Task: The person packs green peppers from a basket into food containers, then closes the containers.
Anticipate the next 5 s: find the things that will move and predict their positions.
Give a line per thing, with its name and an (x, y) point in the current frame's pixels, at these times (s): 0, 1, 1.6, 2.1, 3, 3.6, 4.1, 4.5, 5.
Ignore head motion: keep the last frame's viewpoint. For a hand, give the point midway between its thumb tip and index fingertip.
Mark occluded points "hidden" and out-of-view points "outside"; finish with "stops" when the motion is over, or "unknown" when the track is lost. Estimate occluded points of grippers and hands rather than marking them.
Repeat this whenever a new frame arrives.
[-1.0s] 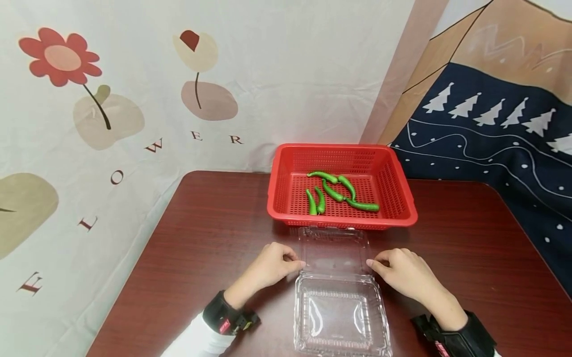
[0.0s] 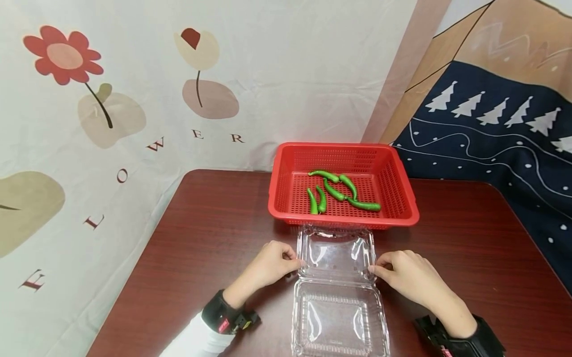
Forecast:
clear plastic clamshell container: (337, 291) (338, 293) (337, 296) (335, 293) (329, 280) (313, 273) (306, 273) stops
left hand: (302, 268) (301, 273) (299, 278) (299, 272) (293, 264) (276, 263) (269, 263) stops
right hand: (376, 276) (377, 278) (378, 285) (378, 282) (370, 267) (372, 258) (378, 227) (381, 195) (366, 182)

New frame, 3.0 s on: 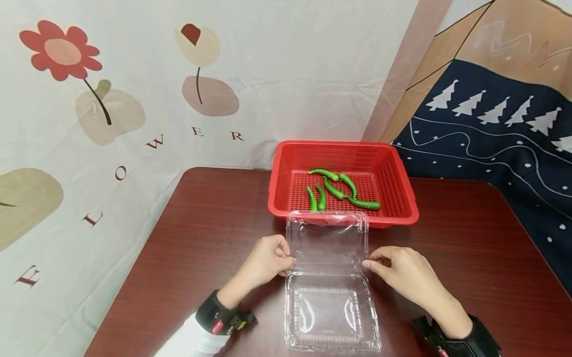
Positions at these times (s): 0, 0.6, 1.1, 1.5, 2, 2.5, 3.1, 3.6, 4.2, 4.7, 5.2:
clear plastic clamshell container: (329, 279) (313, 272) (305, 271) (304, 271) (302, 271) (301, 271) (300, 269) stops
left hand: (293, 263) (276, 261) (269, 261) (266, 261) (265, 261) stops
right hand: (369, 266) (372, 256) (378, 226) (381, 194) (367, 181) (349, 172) (325, 192) (318, 202) (323, 200) (325, 203) (329, 204)

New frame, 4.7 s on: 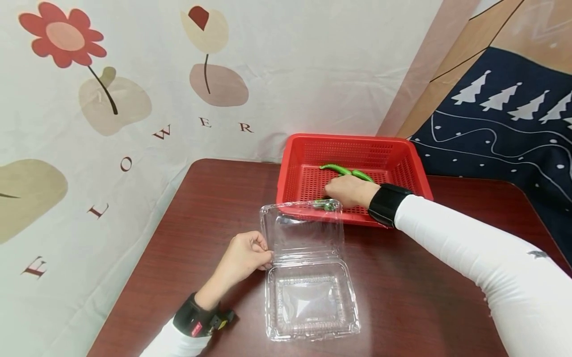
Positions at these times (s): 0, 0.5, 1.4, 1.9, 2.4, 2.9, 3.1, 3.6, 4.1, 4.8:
pair of green peppers: (327, 203) (330, 202) (336, 187) (343, 176) (352, 167) (354, 173) (355, 177) (353, 196) (343, 222) (320, 257)
right hand: (336, 201) (340, 202) (344, 191) (347, 182) (356, 173) (359, 179) (359, 183) (354, 204) (341, 230) (322, 263)

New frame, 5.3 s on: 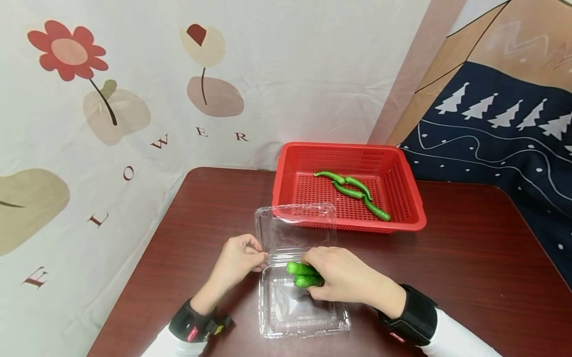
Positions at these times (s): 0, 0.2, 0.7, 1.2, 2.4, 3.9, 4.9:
pair of green peppers: (307, 276) (305, 280) (299, 286) (297, 284) (298, 285) (304, 282) (304, 282)
right hand: (310, 282) (308, 286) (308, 293) (305, 293) (311, 287) (364, 200) (369, 207)

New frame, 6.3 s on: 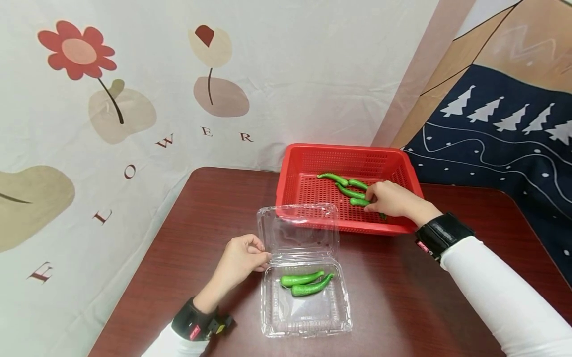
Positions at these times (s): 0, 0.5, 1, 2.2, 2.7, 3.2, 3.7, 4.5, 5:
green pepper: (367, 204) (368, 188) (375, 181) (348, 217) (333, 238) (310, 270) (304, 288) (303, 298) (303, 297)
right hand: (368, 208) (372, 194) (378, 187) (349, 226) (333, 246) (313, 273) (309, 294) (313, 306) (312, 307)

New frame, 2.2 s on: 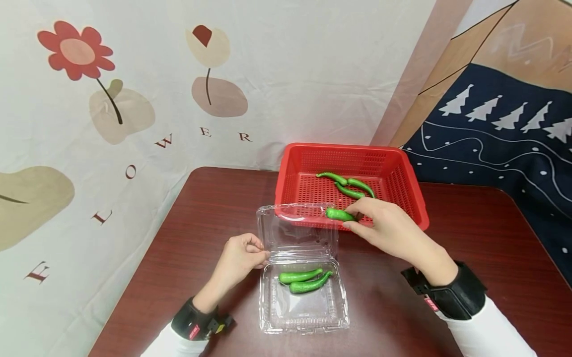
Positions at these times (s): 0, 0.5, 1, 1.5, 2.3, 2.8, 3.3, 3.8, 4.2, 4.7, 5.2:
green pepper: (347, 216) (332, 237) (310, 269) (304, 287) (303, 297) (303, 297) (302, 296) (308, 297) stops
right hand: (348, 225) (332, 245) (313, 272) (308, 293) (312, 305) (311, 306) (310, 301) (314, 268) (317, 232) (334, 170) (337, 156)

